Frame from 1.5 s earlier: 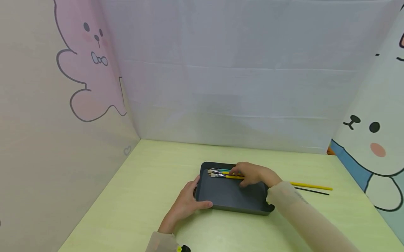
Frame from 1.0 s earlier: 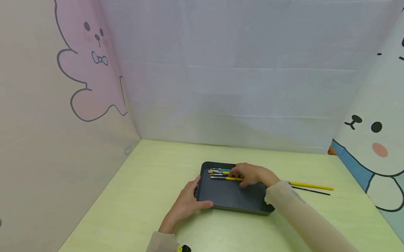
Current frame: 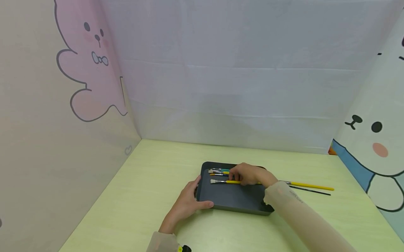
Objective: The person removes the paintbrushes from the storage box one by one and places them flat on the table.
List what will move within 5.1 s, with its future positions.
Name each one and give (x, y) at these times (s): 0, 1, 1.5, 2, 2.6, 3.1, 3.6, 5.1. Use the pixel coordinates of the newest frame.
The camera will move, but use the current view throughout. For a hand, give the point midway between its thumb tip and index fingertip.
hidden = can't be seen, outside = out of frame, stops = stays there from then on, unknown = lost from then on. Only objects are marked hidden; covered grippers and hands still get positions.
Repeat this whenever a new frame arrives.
yellow flat paintbrush: (235, 182) (252, 175) (272, 175) (288, 179) (305, 188) (305, 189) (304, 189) (308, 191)
right hand: (235, 181) (251, 174) (269, 177) (285, 181) (299, 188) (303, 190) (302, 190) (287, 176)

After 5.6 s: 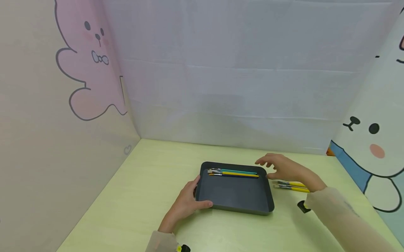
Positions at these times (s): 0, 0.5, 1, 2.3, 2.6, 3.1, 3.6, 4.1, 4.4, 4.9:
thin dark blue paintbrush: (233, 176) (233, 176) (233, 176) (231, 179) (231, 179) (231, 179) (232, 180) (239, 175) (251, 177) (271, 180)
right hand: (260, 170) (239, 172) (231, 178) (229, 182) (229, 181) (230, 179) (230, 179) (238, 175) (252, 177) (269, 181)

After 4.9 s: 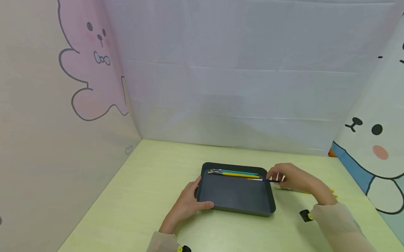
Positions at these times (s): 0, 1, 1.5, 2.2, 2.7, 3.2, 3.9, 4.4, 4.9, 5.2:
thin dark blue paintbrush: (272, 181) (292, 185) (301, 186) (304, 189) (305, 189) (305, 191) (306, 192) (306, 192) (301, 192) (301, 192)
right hand: (271, 182) (291, 188) (301, 189) (304, 191) (303, 191) (302, 193) (304, 194) (304, 193) (299, 189) (297, 186)

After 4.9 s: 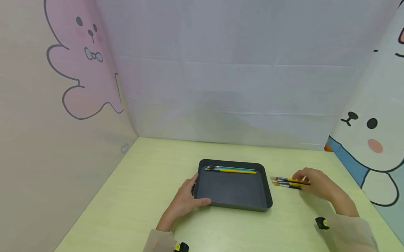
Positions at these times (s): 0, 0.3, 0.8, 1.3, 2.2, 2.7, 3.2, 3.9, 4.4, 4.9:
right hand: (296, 185) (294, 181) (287, 176) (284, 174) (262, 165) (249, 162) (239, 165) (229, 170) (228, 171) (227, 173)

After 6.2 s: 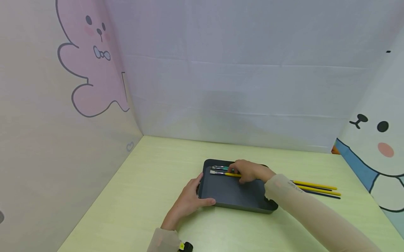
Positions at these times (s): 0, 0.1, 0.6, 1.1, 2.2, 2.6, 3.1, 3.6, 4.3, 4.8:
yellow flat paintbrush: (235, 175) (235, 175) (235, 175) (235, 176) (237, 172) (242, 169) (247, 168) (258, 168) (276, 173) (284, 175)
right hand: (232, 178) (233, 178) (235, 177) (235, 176) (239, 171) (244, 169) (251, 169) (262, 168) (280, 173) (286, 176)

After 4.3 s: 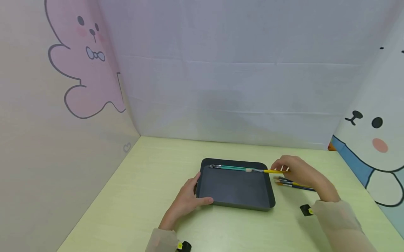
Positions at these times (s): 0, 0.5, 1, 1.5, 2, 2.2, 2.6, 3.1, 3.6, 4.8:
yellow flat paintbrush: (273, 172) (280, 173) (285, 174) (290, 172) (295, 175) (297, 178) (304, 183) (305, 188) (304, 190) (305, 194)
right hand: (276, 172) (282, 174) (287, 175) (293, 174) (297, 176) (298, 179) (304, 184) (309, 188) (308, 190) (304, 186)

